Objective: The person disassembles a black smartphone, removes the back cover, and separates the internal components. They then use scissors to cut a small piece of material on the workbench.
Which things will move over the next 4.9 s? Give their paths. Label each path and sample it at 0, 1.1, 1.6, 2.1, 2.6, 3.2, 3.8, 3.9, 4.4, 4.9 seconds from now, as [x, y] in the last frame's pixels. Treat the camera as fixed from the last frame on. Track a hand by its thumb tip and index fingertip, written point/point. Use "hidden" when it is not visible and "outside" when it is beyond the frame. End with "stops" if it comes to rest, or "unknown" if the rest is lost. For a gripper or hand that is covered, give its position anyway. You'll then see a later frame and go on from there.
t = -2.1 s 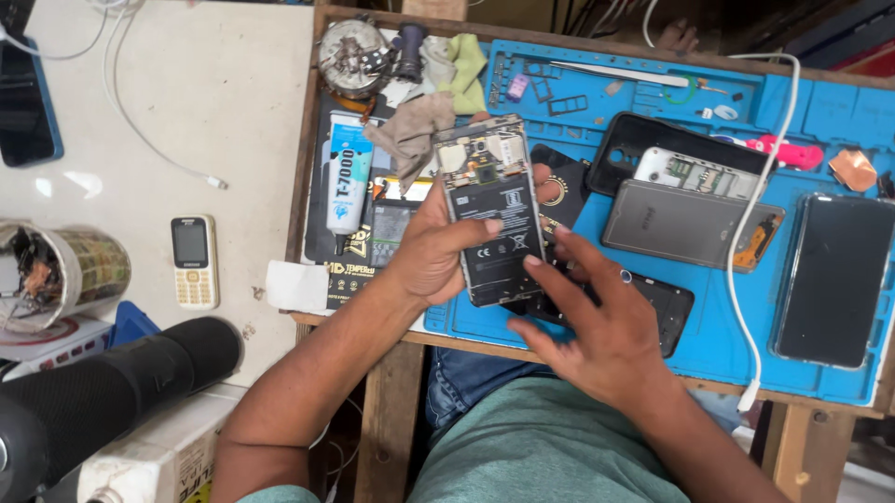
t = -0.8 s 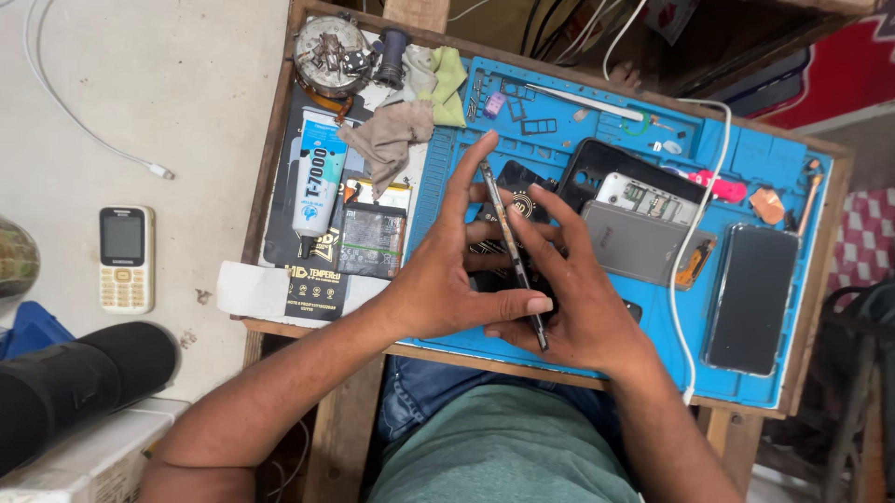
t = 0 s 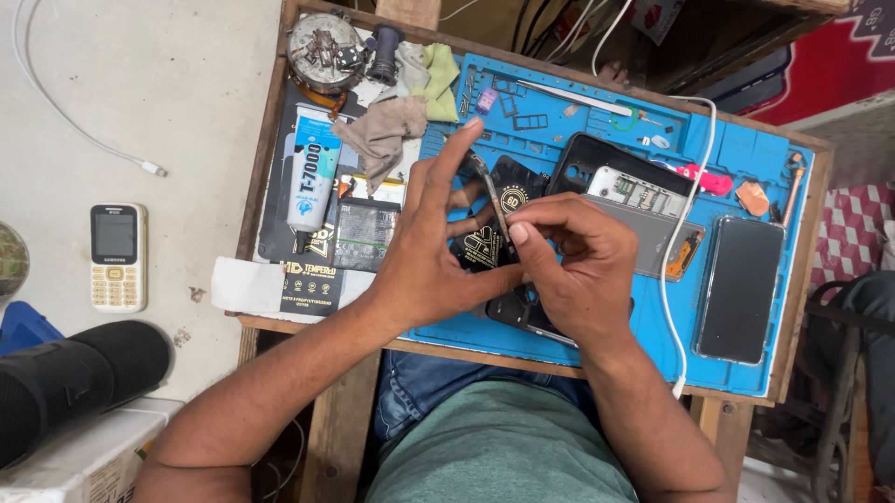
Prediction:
opened smartphone with exposed battery: [489, 212] [496, 216] [494, 216] [498, 214] [455, 208] [459, 219] [476, 225] [480, 224] [473, 210] [473, 210]
black phone back cover: [538, 310] [538, 310] [538, 310] [538, 310] [538, 310] [550, 307] [566, 314] [565, 313] [552, 322] [549, 324]
left hand: [526, 272]/[467, 124] [527, 274]/[484, 132] [528, 275]/[486, 136] [533, 272]/[497, 130] [480, 210]/[452, 116] [488, 238]/[461, 135] [504, 256]/[478, 157] [517, 267]/[494, 167] [521, 347]/[548, 265] [511, 352]/[545, 267]
right hand: [518, 227]/[515, 218] [523, 216]/[519, 209] [520, 211]/[518, 207] [519, 204]/[521, 203] [623, 314]/[652, 281] [601, 362]/[626, 299] [635, 366]/[649, 305] [631, 367]/[650, 302] [610, 374]/[639, 299] [636, 291]/[644, 281]

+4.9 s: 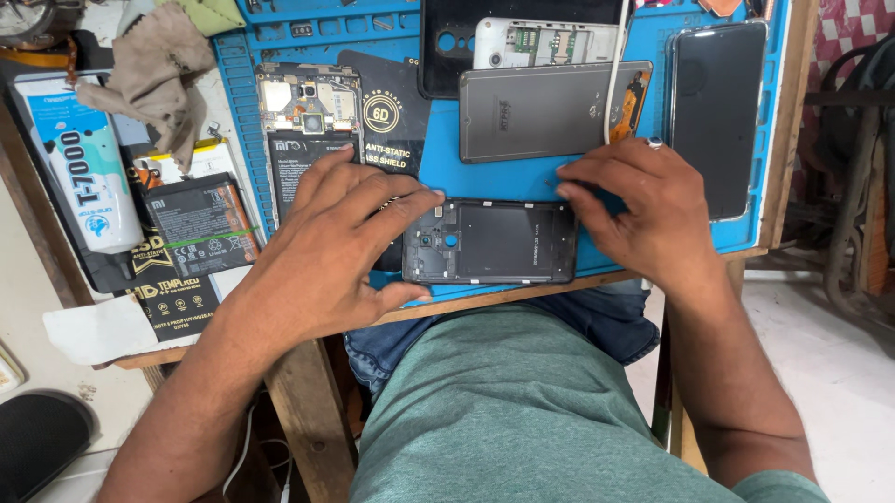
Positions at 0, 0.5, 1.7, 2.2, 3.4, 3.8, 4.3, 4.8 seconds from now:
right hand: [562, 188]/[567, 173] [549, 191]/[553, 188] [662, 170]/[644, 177] [482, 218]/[483, 205] [492, 219]/[483, 204] [480, 219]/[481, 210] [481, 212]/[485, 207] [494, 214]/[496, 196]

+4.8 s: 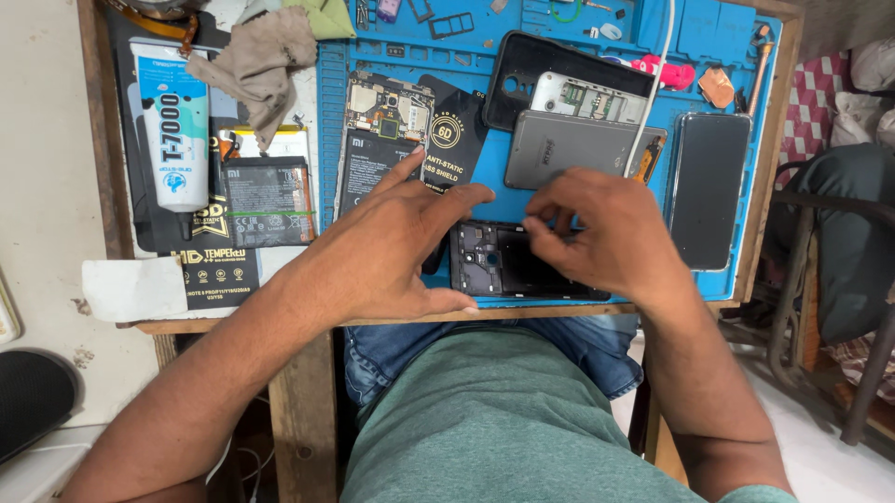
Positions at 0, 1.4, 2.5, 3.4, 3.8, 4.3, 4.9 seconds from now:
left hand: [469, 315]/[486, 187] [453, 311]/[470, 198] [453, 312]/[494, 206] [474, 316]/[497, 199] [486, 312]/[499, 199] [483, 310]/[497, 212] [473, 306]/[488, 217]
right hand: [530, 225]/[534, 210] [657, 372]/[662, 335] [748, 179]/[778, 170] [803, 97]/[793, 76] [789, 107]/[785, 95] [673, 14]/[678, 3] [626, 11]/[640, 3]

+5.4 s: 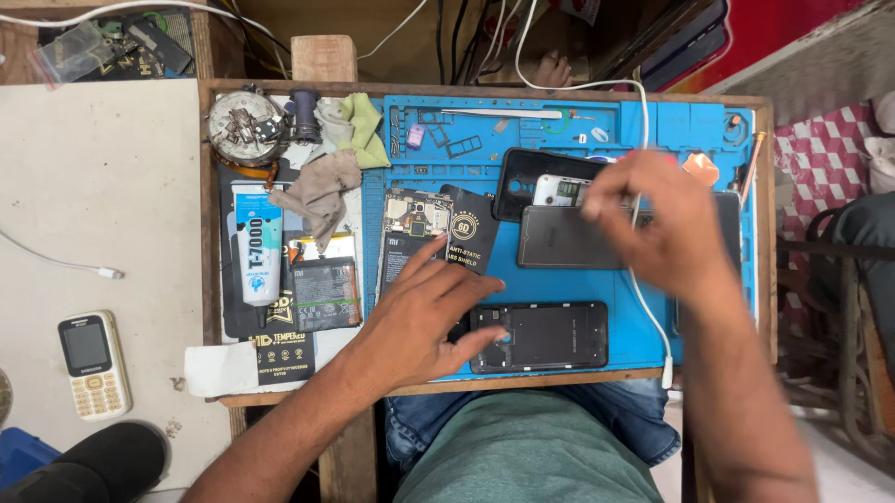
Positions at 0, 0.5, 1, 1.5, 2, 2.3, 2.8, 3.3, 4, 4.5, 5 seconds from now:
blue-handled scissors: hidden hidden hidden hidden hidden hidden hidden outside outside [421, 360] [733, 257]
left hand: [503, 342]/[496, 287] [491, 310]/[491, 291] [483, 295]/[485, 275] [478, 279]/[482, 268] [470, 268]/[461, 264] [465, 263]/[454, 264] [509, 317]/[493, 299] [469, 275]/[463, 251] [387, 294]/[390, 276] [420, 305]/[410, 286] [580, 330]/[583, 317]
right hand: [585, 200]/[592, 197] [498, 296]/[498, 296] [507, 286]/[490, 286] [508, 305]/[490, 285] [684, 269]/[699, 238] [705, 283]/[777, 229] [597, 294]/[636, 244] unknown

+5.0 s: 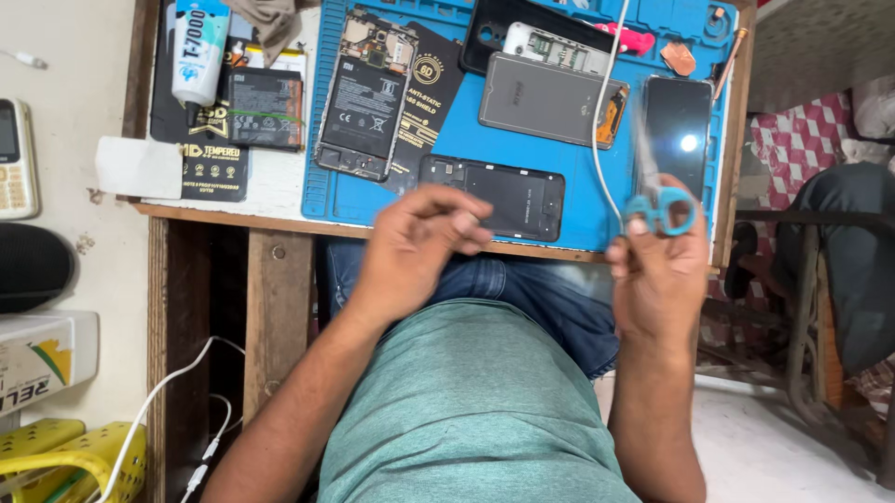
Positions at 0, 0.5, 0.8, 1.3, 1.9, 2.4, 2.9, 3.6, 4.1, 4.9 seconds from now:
blue-handled scissors: [652, 182] [539, 221] [541, 217] [557, 223] [546, 251] [550, 244] [548, 247] [546, 253] [571, 246] [548, 248]
tiny piece of material: hidden hidden hidden hidden [555, 202] [549, 208] [548, 213] [543, 214] [556, 213] [549, 220]
left hand: [467, 217]/[474, 207] [527, 209]/[537, 201] [535, 200]/[544, 193] [527, 188]/[533, 178] [544, 203]/[553, 184] [544, 207]/[545, 176] [541, 209]/[536, 157] [533, 211]/[516, 163] [543, 211]/[525, 173] [540, 214]/[521, 165]
right hand: [634, 222]/[656, 188] [552, 262]/[566, 214] [620, 249]/[564, 205] [578, 276]/[560, 211] [553, 292]/[562, 247] [557, 284]/[578, 240] [556, 286]/[578, 239] [555, 295]/[578, 251] [572, 285]/[590, 252] [556, 290]/[581, 248]

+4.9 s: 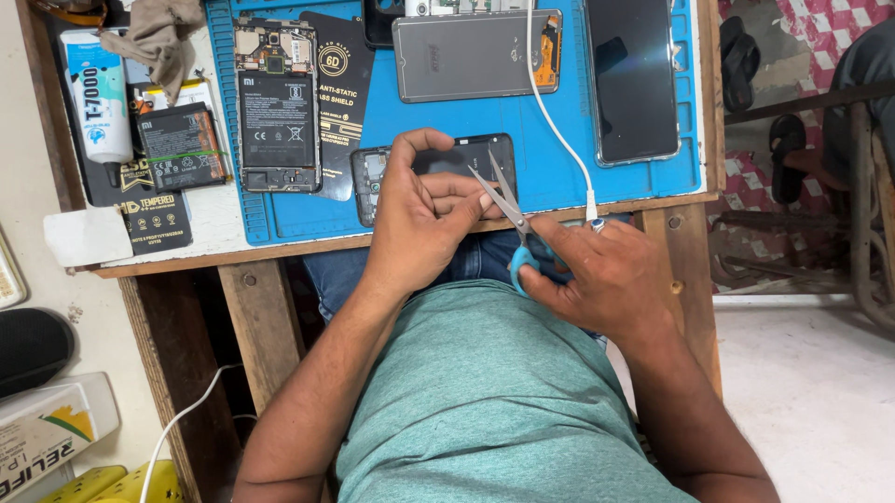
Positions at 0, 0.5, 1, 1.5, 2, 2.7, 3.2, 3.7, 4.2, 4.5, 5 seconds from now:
blue-handled scissors: [520, 224] [519, 226] [522, 228] [532, 232] [525, 230] [533, 229] [537, 230] [545, 231] [553, 231] [539, 231] [544, 232]
tiny piece of material: [492, 196] [492, 196] [494, 198] [499, 196] [502, 197] [510, 208] [514, 208] [521, 198] [524, 200] [520, 205] [523, 222]
left hand: [480, 192]/[450, 146] [482, 191]/[452, 150] [484, 190]/[455, 158] [490, 197]/[477, 159] [494, 197]/[493, 173] [505, 206]/[485, 202] [508, 204]/[493, 206] [513, 202]/[518, 189] [517, 201]/[522, 196] [513, 205]/[521, 202] [515, 217]/[529, 210]
right hand: [519, 266]/[532, 218] [517, 270]/[532, 224] [523, 270]/[534, 225] [536, 273]/[530, 226] [519, 267]/[526, 222] [538, 272]/[544, 229] [539, 269]/[545, 227] [549, 267]/[546, 222] [559, 265]/[543, 231] [541, 269]/[543, 222] [545, 272]/[554, 225]

